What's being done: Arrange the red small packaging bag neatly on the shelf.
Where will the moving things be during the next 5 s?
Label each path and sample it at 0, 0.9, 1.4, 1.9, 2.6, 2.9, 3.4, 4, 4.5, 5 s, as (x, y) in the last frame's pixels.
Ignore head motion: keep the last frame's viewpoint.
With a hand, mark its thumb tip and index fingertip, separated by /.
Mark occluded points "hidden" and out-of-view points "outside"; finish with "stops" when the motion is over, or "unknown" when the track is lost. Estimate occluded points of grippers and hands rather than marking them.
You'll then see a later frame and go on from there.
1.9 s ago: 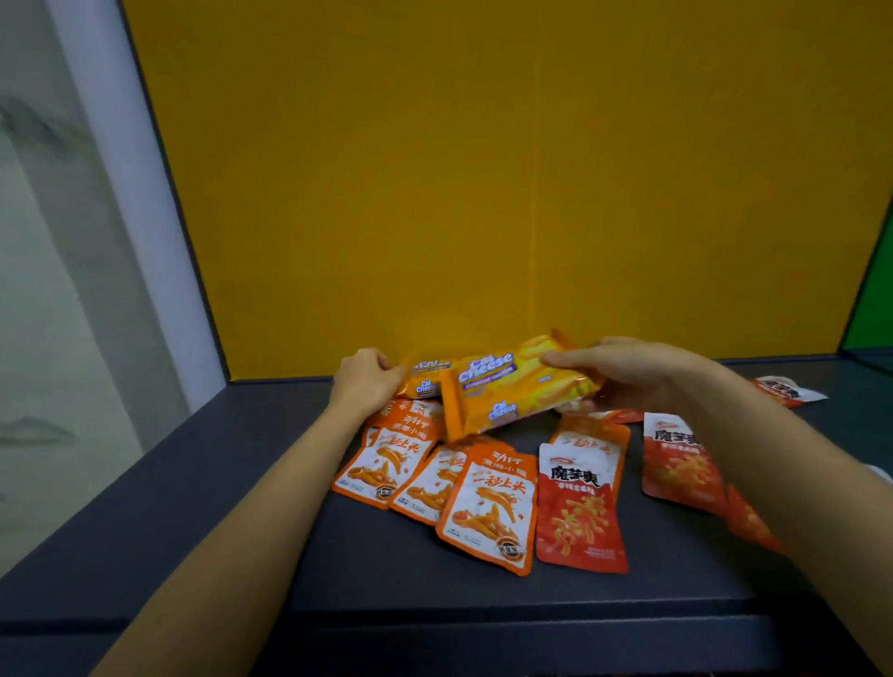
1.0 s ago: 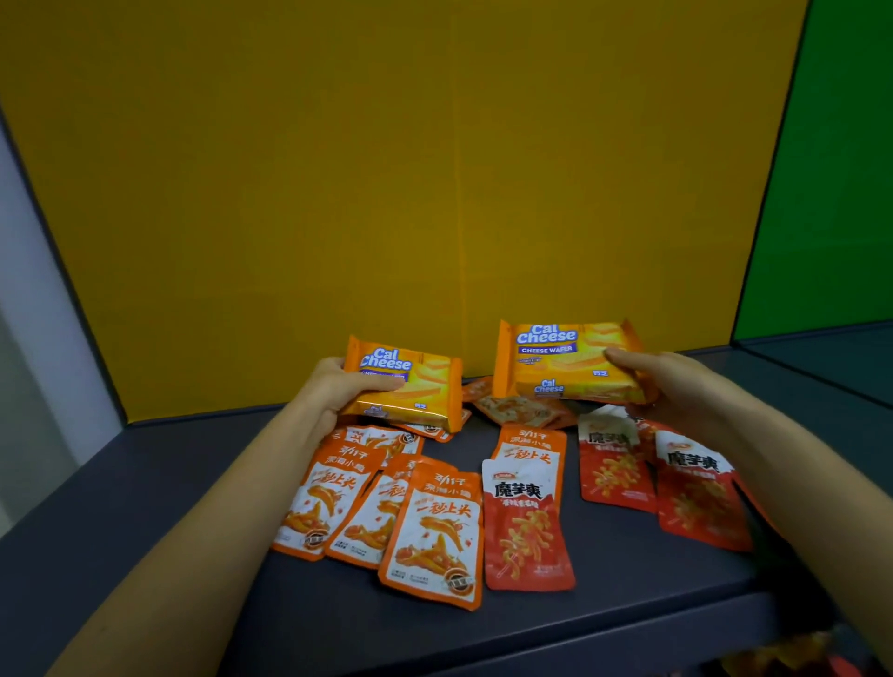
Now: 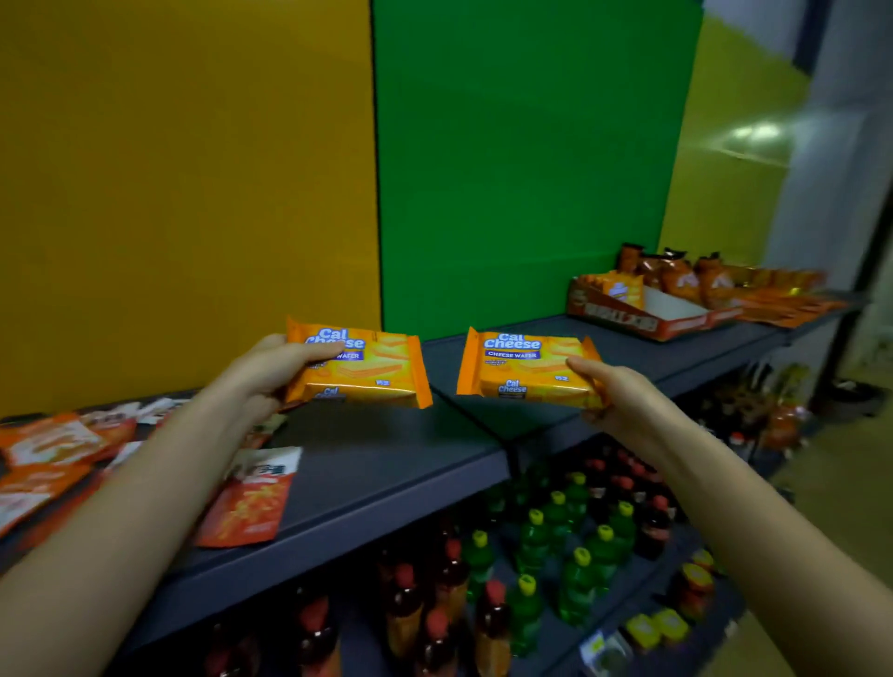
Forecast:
yellow Cal Cheese wafer pack: (529, 367) (742, 303) (726, 273) (706, 263) (679, 284) (668, 296) (683, 291) (680, 291) hidden hidden
yellow Cal Cheese wafer pack: (356, 366) (636, 301) (644, 283) (646, 288) (639, 274) (644, 279) hidden hidden hidden hidden
left hand: (346, 350)/(342, 353) (629, 291)/(625, 290) (636, 277)/(636, 274) (650, 281)/(621, 279) (625, 293)/(613, 280) (606, 282)/(600, 278) (603, 294)/(591, 291) (549, 356)/(531, 359) (423, 512)/(392, 527) (257, 535)/(224, 562)
right hand: (563, 360)/(569, 377) (767, 294)/(762, 302) (743, 270)/(734, 278) (715, 259)/(705, 260) (676, 285)/(664, 279) (662, 300)/(656, 276) (661, 283)/(651, 272) (594, 333)/(574, 325) (476, 433)/(450, 429) (332, 481)/(329, 462)

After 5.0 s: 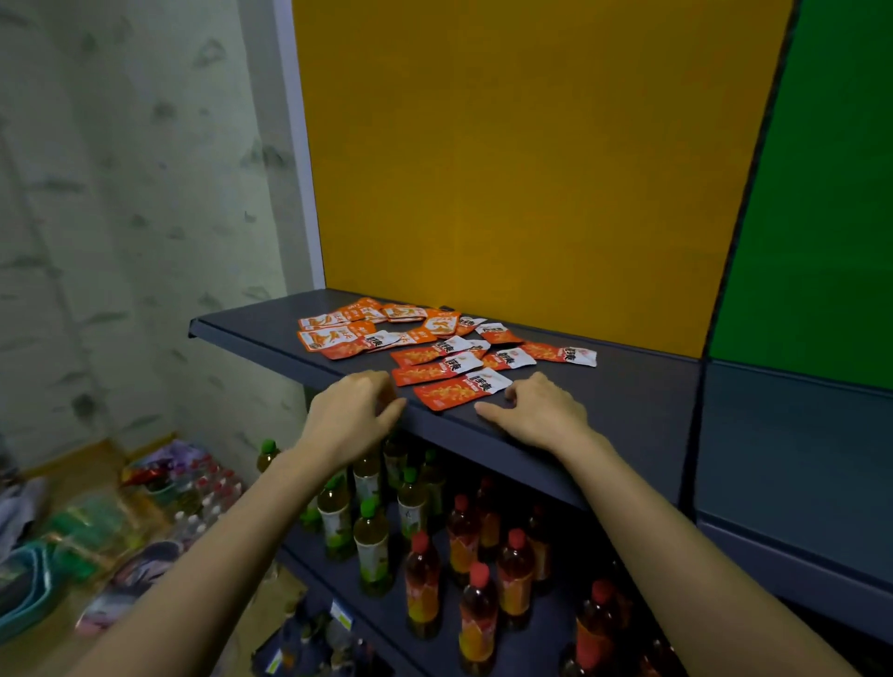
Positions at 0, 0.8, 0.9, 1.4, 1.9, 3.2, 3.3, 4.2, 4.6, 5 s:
small red snack packet: (460, 389) (461, 392) (469, 390) (480, 384) (513, 363) (523, 353) (526, 355) (557, 355) (767, 371) outside
small red snack packet: (505, 360) (505, 360) (505, 360) (505, 360) (505, 360) (496, 364) (497, 365) (504, 348) (688, 368) (835, 413)
bunch of small red snack packets: (435, 368) (445, 370) (445, 370) (441, 366) (441, 349) (482, 346) (483, 346) (474, 337) (574, 336) (689, 374)
left hand: (406, 388)/(392, 392) (457, 364)/(434, 349) (458, 363)/(437, 347) (450, 370)/(440, 341) (449, 356)/(447, 339) (492, 357)/(489, 338) (492, 356)/(491, 338) (490, 339)/(493, 328) (593, 335)/(596, 324) (712, 372)/(712, 361)
right hand: (474, 399)/(508, 398) (442, 373)/(498, 368) (451, 371)/(498, 363) (458, 375)/(505, 377) (498, 358)/(526, 359) (501, 357)/(535, 355) (499, 359)/(530, 356) (544, 358)/(547, 348) (740, 377)/(745, 365) (865, 420)/(863, 411)

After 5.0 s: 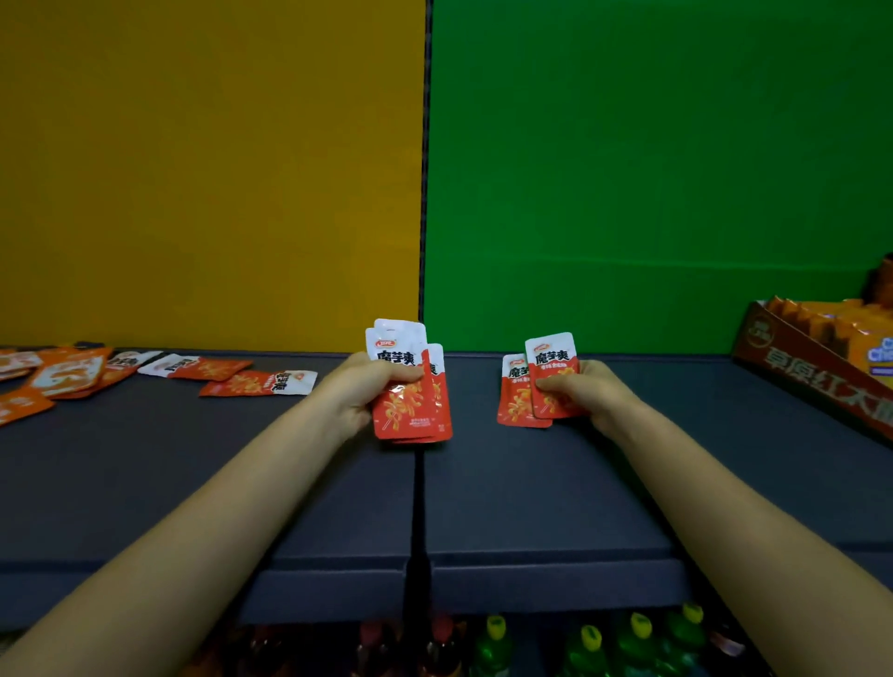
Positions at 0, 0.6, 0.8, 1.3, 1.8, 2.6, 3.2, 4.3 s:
small red snack packet: (555, 374) (514, 359) (513, 359) (539, 373) stops
small red snack packet: (519, 392) (492, 377) stops
bunch of small red snack packets: (406, 384) (428, 372) (422, 373) (424, 369) (438, 376) (461, 381) (457, 388) (484, 402)
small red snack packet: hidden hidden hidden hidden hidden (535, 363) (584, 383) (581, 376)
left hand: (425, 376)/(424, 365) (450, 365)/(445, 357) (442, 366)/(440, 356) (445, 361)/(439, 351) (457, 367)/(457, 354) (486, 370)/(488, 356) (485, 379)/(484, 370) (489, 377)/(494, 393)
right hand: (535, 387)/(533, 379) (501, 372)/(509, 368) (502, 364)/(507, 366) (553, 354)/(558, 368) (537, 349)/(570, 371) (549, 340)/(555, 361) (597, 366)/(604, 388) (559, 380)/(585, 406)

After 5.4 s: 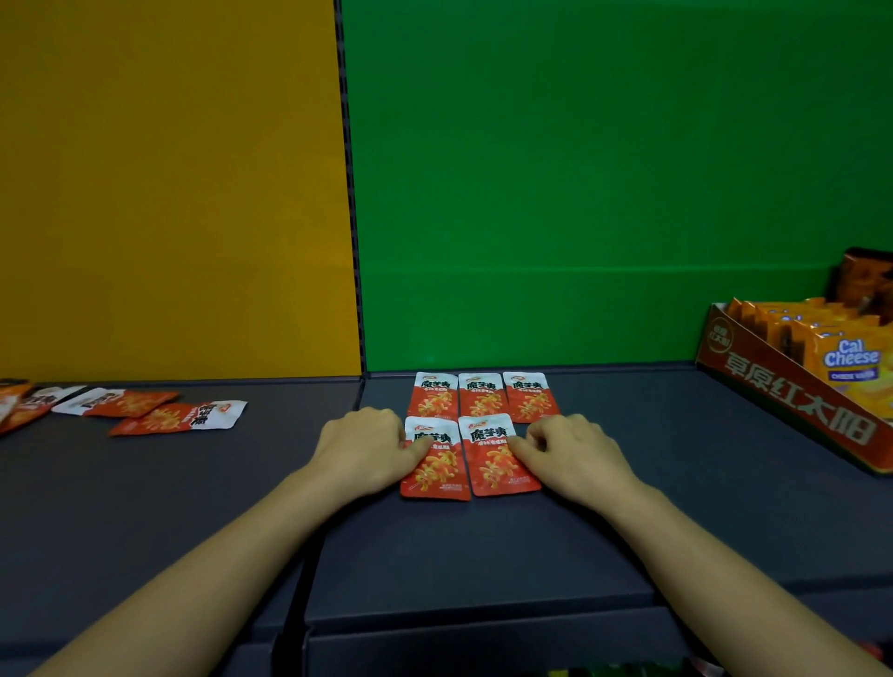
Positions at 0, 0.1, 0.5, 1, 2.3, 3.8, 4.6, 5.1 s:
small red snack packet: (180, 417) (180, 417) (180, 417) (180, 417) (169, 411) (100, 406) outside outside
bunch of small red snack packets: (117, 402) (117, 402) (117, 402) (117, 402) (96, 410) outside outside outside
left hand: (434, 427)/(391, 452) (434, 428)/(388, 452) (335, 384)/(324, 388) (112, 411)/(106, 418) (117, 410)/(94, 401) outside outside outside
right hand: (508, 430)/(535, 461) (509, 431)/(538, 464) (417, 391)/(408, 399) (200, 425)/(219, 428) (150, 418)/(222, 394) (139, 407)/(177, 392) outside (150, 391)/(154, 391)

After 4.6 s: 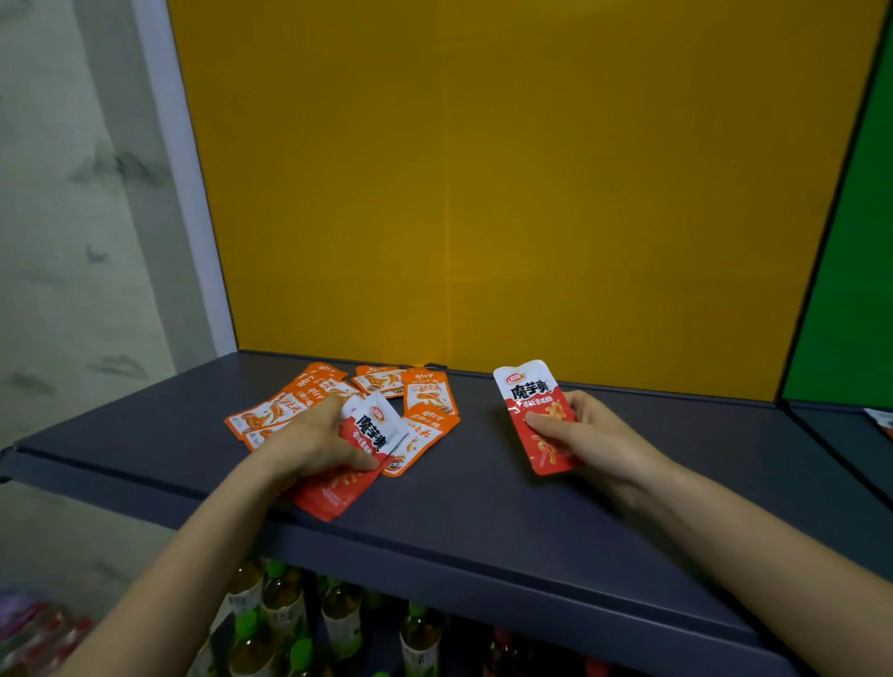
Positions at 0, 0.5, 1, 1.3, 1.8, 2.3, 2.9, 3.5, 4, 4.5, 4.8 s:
small red snack packet: (539, 416) (774, 421) outside outside outside outside stops
bunch of small red snack packets: (356, 449) (497, 393) outside outside outside outside outside outside outside outside outside
small red snack packet: (332, 491) (543, 389) outside outside outside outside outside outside stops
left hand: (384, 455)/(354, 406) (530, 392)/(523, 368) outside outside outside outside outside outside outside outside outside
right hand: (519, 412)/(531, 403) (749, 403)/(753, 404) outside outside outside outside outside outside outside outside outside

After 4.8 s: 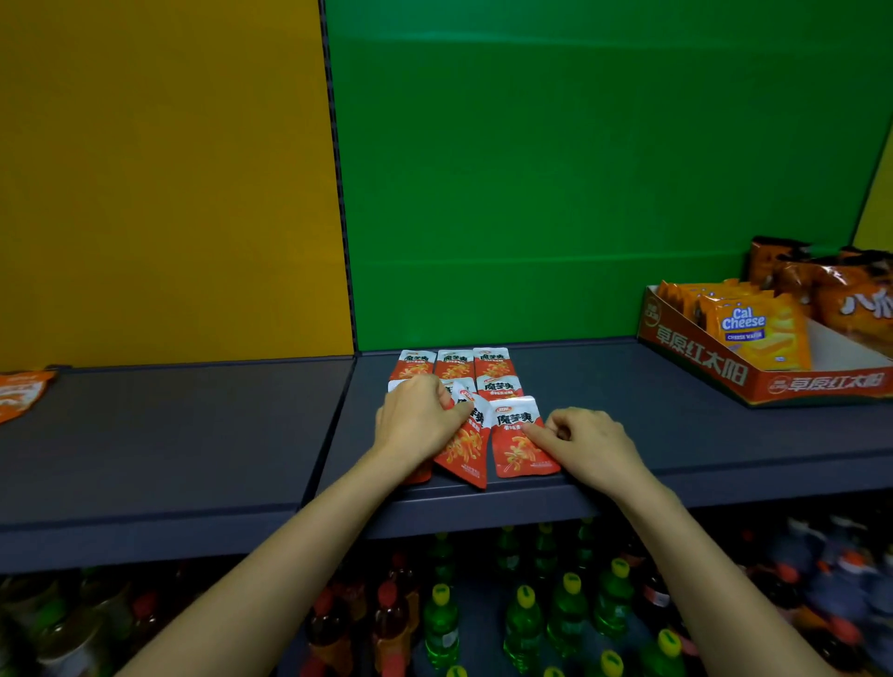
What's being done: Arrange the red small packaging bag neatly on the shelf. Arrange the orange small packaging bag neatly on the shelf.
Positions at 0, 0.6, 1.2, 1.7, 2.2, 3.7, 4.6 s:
small orange snack packet: hidden hidden outside outside outside outside (21, 437)
left hand: (469, 393)/(447, 407) (456, 394)/(434, 410) (258, 390)/(248, 391) outside outside outside outside
right hand: (521, 419)/(556, 446) (523, 421)/(558, 445) (350, 399)/(355, 395) outside outside outside outside

